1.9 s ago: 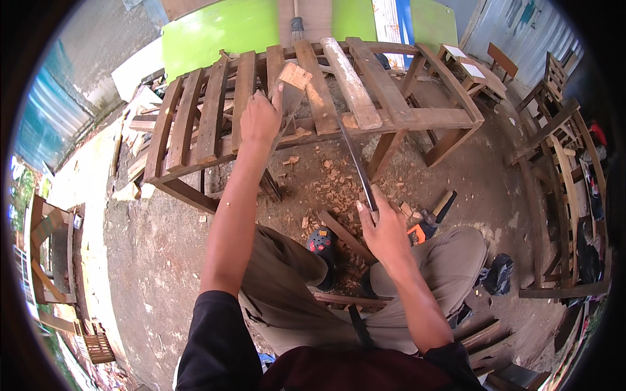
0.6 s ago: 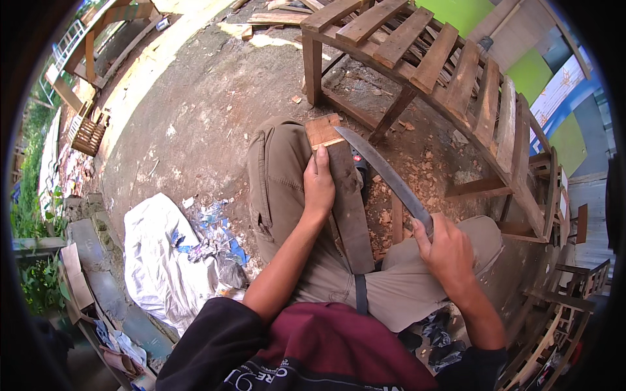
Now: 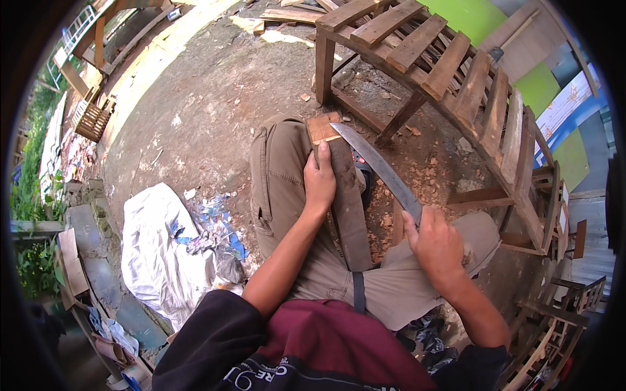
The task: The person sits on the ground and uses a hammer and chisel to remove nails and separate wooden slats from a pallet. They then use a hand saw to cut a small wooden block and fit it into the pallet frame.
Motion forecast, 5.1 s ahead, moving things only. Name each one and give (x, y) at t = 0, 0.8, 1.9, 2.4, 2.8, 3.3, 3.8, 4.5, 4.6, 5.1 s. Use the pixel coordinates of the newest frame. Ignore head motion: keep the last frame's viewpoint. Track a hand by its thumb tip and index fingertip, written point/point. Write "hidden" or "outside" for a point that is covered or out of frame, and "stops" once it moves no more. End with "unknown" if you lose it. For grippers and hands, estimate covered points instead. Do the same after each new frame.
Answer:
wooden beam with notched ends: (344, 194) (345, 193) (344, 198) (343, 194) (343, 194) (346, 197) (382, 179) (391, 157) (420, 148) (379, 203)
machete with wooden handle: (393, 182) (394, 183) (386, 190) (384, 183) (382, 183) (391, 181) (500, 132) (501, 145) stops
left hand: (321, 142)/(331, 147) (320, 142)/(330, 148) (323, 148)/(327, 154) (324, 145)/(328, 150) (325, 144)/(328, 150) (325, 142)/(332, 147) (388, 123)/(398, 133) (412, 140)/(400, 145) (417, 147)/(405, 154) (405, 170)/(391, 175)
right hand: (405, 216)/(426, 221) (405, 215)/(425, 219) (398, 220)/(413, 228) (398, 212)/(409, 227) (398, 209)/(409, 230) (407, 207)/(418, 229) (497, 148)/(511, 141) (432, 267)/(437, 266) (438, 267)/(445, 264) (450, 269)/(451, 266)

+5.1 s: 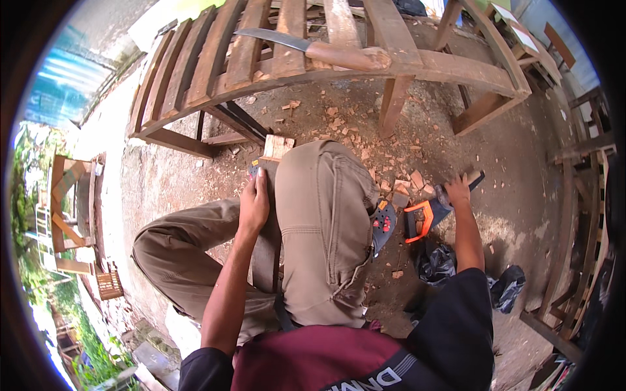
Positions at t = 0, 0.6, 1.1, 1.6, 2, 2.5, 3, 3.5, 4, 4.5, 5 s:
wooden beam with notched ends: (269, 215) (128, 149) (129, 109) (122, 126) (122, 130) (127, 135) (135, 137) (146, 149) (159, 169) (151, 149) (149, 146)
claw hammer with wooden handle: (460, 186) (438, 166) (233, 61) (225, 68) (211, 74) (206, 75) (214, 74) (168, 153) (134, 254) (115, 245) (108, 248)
left hand: (260, 171)/(266, 180) (207, 51)/(192, 75) (216, 53)/(201, 64) (198, 64)/(187, 75) (200, 66)/(188, 85) (201, 68)/(190, 85) (200, 68)/(192, 85) (149, 102)/(175, 128) (158, 123)/(184, 128) (133, 109)/(159, 102) (101, 202)/(126, 174)
right hand: (448, 189)/(448, 184) (431, 167)/(439, 163) (251, 69)/(266, 60) (236, 72)/(256, 71) (225, 76)/(239, 72) (223, 74)/(236, 68) (232, 74)/(248, 72) (206, 148)/(236, 152) (191, 239)/(234, 228) (166, 232)/(184, 212) (175, 224)/(194, 216)

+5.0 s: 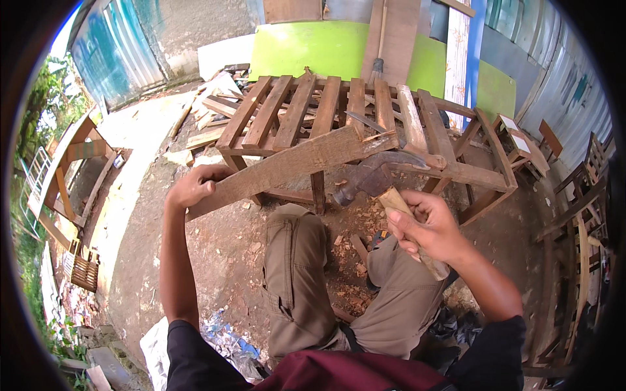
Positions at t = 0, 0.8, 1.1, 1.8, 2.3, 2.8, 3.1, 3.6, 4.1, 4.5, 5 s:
wooden beam with notched ends: (289, 166) (321, 134) (368, 138) (344, 141) (356, 149) (377, 159) (374, 188) (364, 164) (345, 148) (324, 142) (323, 141)
machete with wooden handle: (391, 135) (391, 135) (391, 135) (391, 135) (391, 135) (391, 135) (391, 135) (391, 135) (419, 140) (440, 162) (423, 171)
claw hammer with wooden handle: (393, 202) (384, 185) (400, 178) (396, 172) (402, 160) (487, 188) (412, 265) hidden hidden hidden hidden
left hand: (220, 183)/(233, 176) (286, 168)/(259, 152) (321, 179)/(293, 152) (320, 184)/(290, 174) (327, 198)/(301, 177) (324, 172)/(314, 135) (325, 195)/(322, 162) (320, 172)/(313, 136) (309, 150)/(302, 126) (379, 160)/(360, 132) (374, 134)/(358, 132)
right hand: (389, 216)/(385, 219) (369, 194)/(375, 193) (388, 190)/(399, 189) (376, 173)/(388, 179) (386, 142)/(388, 158) (475, 186)/(478, 188) (411, 265)/(415, 267) (460, 162)/(457, 171) (416, 157)/(421, 154) (430, 178)/(424, 181) (411, 188)/(407, 197)

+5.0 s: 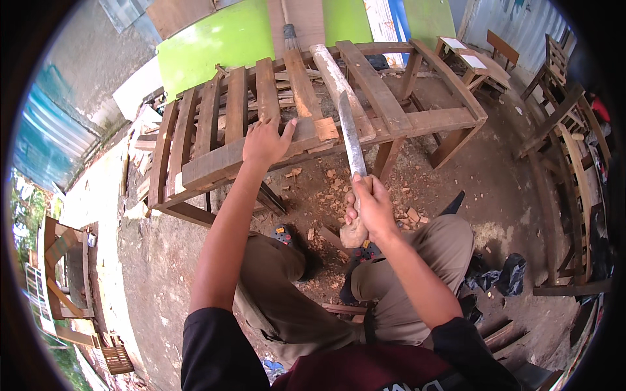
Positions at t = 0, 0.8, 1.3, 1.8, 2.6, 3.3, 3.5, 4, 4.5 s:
machete with wooden handle: (356, 161) (350, 164) (357, 165) (356, 167) (356, 171) (370, 172) (372, 169) (365, 170) (346, 171)
left hand: (292, 121)/(276, 124) (283, 123)/(273, 126) (279, 123)/(272, 126) (278, 124)/(272, 128) (277, 127)/(271, 130) (274, 129)/(269, 129) (272, 127)/(267, 127) (271, 131)/(266, 129) (269, 131)/(264, 132)
right hand: (354, 173)/(355, 184) (341, 182)/(341, 188) (348, 183)/(347, 188) (341, 188)/(341, 193) (347, 194)/(347, 197) (353, 191)/(351, 194) (350, 191)/(349, 194) (345, 194)/(344, 198) (342, 189)/(341, 194)

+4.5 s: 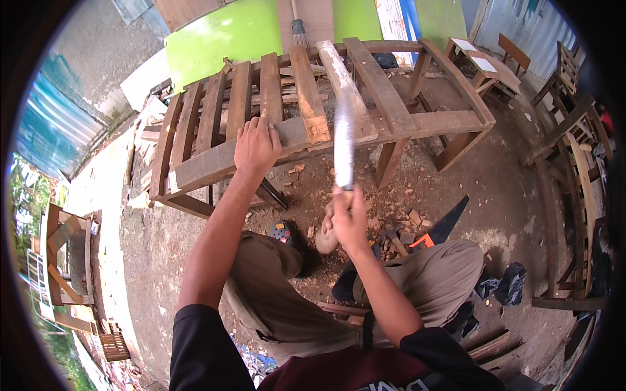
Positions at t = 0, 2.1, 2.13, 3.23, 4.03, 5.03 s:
machete with wooden handle: (344, 171) (326, 178) (331, 172) (319, 173) (333, 160) (347, 156)
right hand: (341, 189)/(340, 194) (339, 188)/(338, 193) (341, 187)/(338, 191) (327, 188)/(327, 191) (334, 175)/(333, 182) (340, 173)/(335, 179)

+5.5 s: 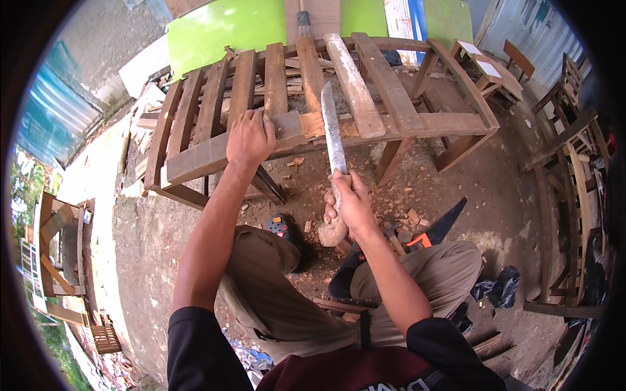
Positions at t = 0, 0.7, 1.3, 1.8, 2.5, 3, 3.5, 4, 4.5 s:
machete with wooden handle: (336, 156) (338, 162) (340, 155) (315, 139) (327, 159) (333, 161) (352, 169) (351, 174) (325, 183)
right hand: (336, 172)/(334, 180) (344, 174)/(336, 183) (343, 165)/(336, 173) (322, 151)/(318, 163) (333, 171)/(332, 181) (338, 180)/(334, 186) (341, 191)/(339, 198) (335, 199)/(333, 205) (335, 203)/(334, 209)

